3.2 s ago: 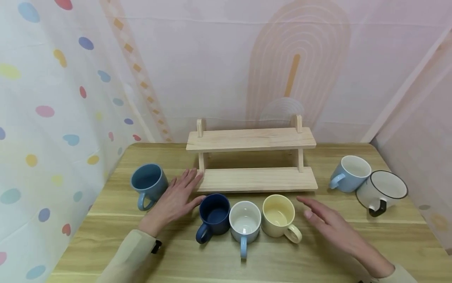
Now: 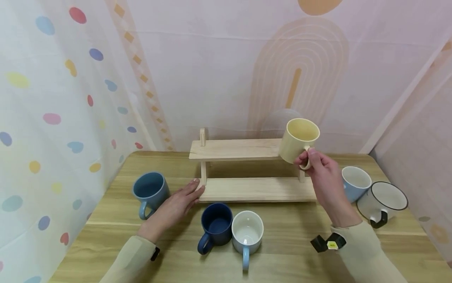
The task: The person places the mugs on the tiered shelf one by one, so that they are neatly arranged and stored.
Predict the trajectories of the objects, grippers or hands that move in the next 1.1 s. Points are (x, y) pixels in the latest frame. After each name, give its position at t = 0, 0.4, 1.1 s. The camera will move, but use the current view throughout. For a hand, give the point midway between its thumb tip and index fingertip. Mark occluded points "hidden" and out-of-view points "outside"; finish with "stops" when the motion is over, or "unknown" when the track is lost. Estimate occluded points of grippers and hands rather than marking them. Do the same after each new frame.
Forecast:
pale yellow mug: (299, 140) (298, 133) (290, 133)
right hand: (293, 153) (289, 142) (277, 140)

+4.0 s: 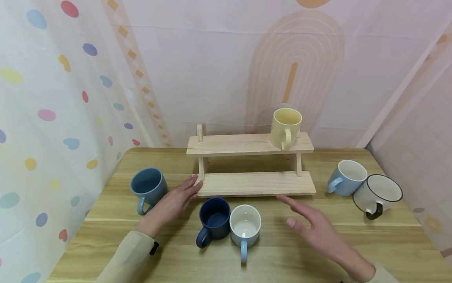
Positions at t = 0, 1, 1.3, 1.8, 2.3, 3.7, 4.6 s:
light blue mug with white inside: (245, 226) (245, 226) (245, 226) (245, 226) (245, 226) (247, 227) (262, 178)
right hand: (271, 205) (254, 243) (249, 245) (242, 249) (232, 255) (250, 245) (260, 205)

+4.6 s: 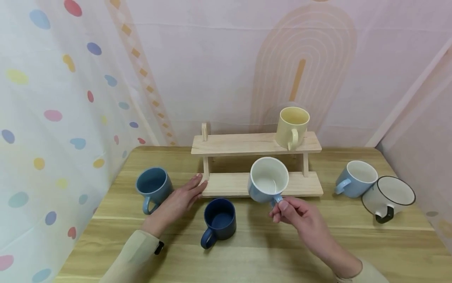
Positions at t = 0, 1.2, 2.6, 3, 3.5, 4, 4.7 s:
light blue mug with white inside: (268, 180) (267, 137) (262, 126) stops
right hand: (265, 207) (255, 159) (247, 138) (246, 139) (246, 137) (245, 137) (254, 148)

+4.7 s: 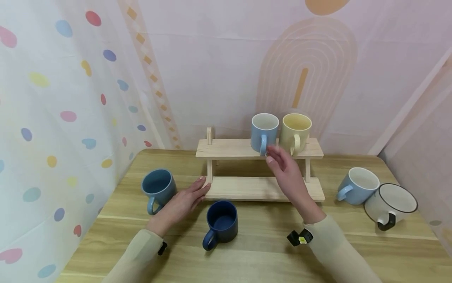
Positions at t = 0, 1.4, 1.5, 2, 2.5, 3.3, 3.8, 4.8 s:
navy blue mug: (222, 221) (222, 221) (222, 221) (222, 221) (224, 221) (219, 223) (224, 217) (227, 163)
left hand: (198, 190) (194, 197) (192, 199) (187, 217) (197, 229) (192, 235) (195, 228) (208, 182)
right hand: (256, 151) (278, 193) stops

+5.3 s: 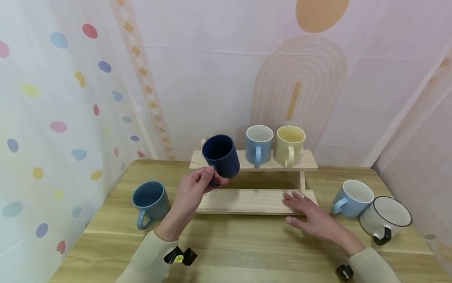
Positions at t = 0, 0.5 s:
navy blue mug: (221, 156) (223, 146)
left hand: (206, 173) (213, 160)

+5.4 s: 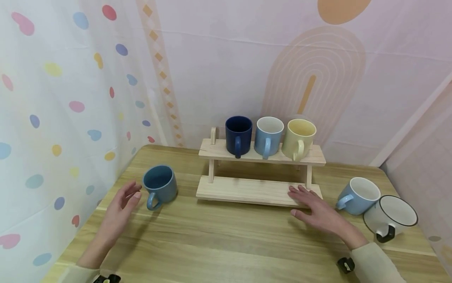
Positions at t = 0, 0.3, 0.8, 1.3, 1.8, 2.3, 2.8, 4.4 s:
teal blue mug: (160, 184) (160, 184) (160, 184) (160, 184) (161, 184) (162, 183) (167, 178) (202, 170)
left hand: (129, 186) (129, 189) (141, 196) (149, 197) (149, 198) (150, 196) (153, 196) (188, 188)

